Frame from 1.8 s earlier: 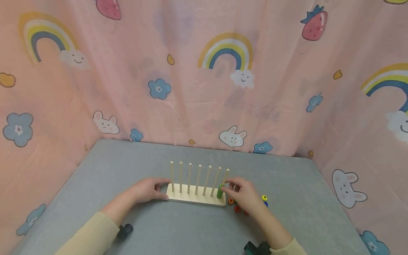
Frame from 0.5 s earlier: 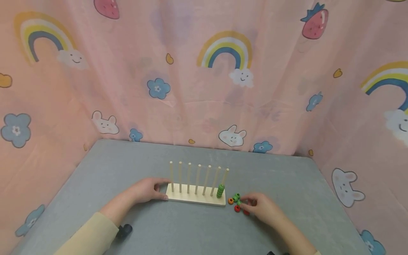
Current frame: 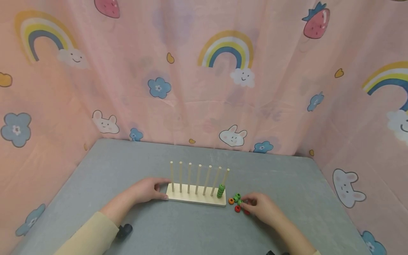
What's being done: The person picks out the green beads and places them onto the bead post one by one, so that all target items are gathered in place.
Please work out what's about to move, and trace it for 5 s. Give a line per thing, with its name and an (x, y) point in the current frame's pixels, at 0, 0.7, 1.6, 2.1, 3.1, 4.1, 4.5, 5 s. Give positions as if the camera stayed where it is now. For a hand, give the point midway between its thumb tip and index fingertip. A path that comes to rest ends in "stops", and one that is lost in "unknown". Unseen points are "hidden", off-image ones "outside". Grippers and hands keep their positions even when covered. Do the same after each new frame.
green wooden bead: (240, 202) (240, 193) (234, 169) (229, 169) (224, 179) (223, 185) stops
right hand: (245, 203) (246, 193) (240, 169) (235, 170) (230, 179) (234, 184) (244, 190) (244, 196)

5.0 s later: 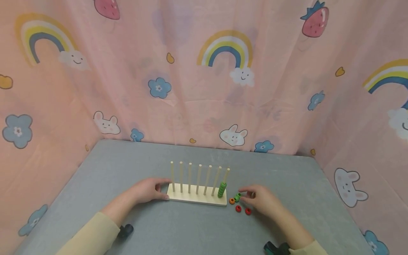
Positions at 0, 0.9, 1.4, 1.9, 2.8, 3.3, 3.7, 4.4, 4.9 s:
green wooden bead: (239, 195) (239, 193) (239, 184) (236, 171) (229, 168) (228, 168) (227, 172) (224, 181) (224, 182)
right hand: (244, 195) (244, 193) (243, 185) (241, 172) (234, 169) (232, 170) (232, 174) (230, 182) (235, 186)

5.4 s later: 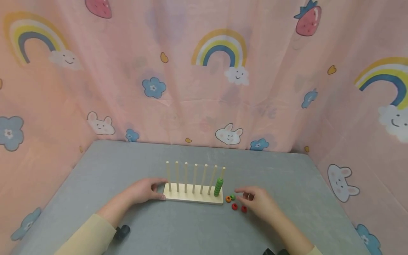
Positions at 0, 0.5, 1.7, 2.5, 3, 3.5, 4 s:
green wooden bead: (233, 197) (232, 197) (233, 195) (233, 173) (230, 167) (224, 168) hidden
right hand: (240, 195) (237, 198) (238, 196) (238, 175) (235, 167) (230, 169) unknown

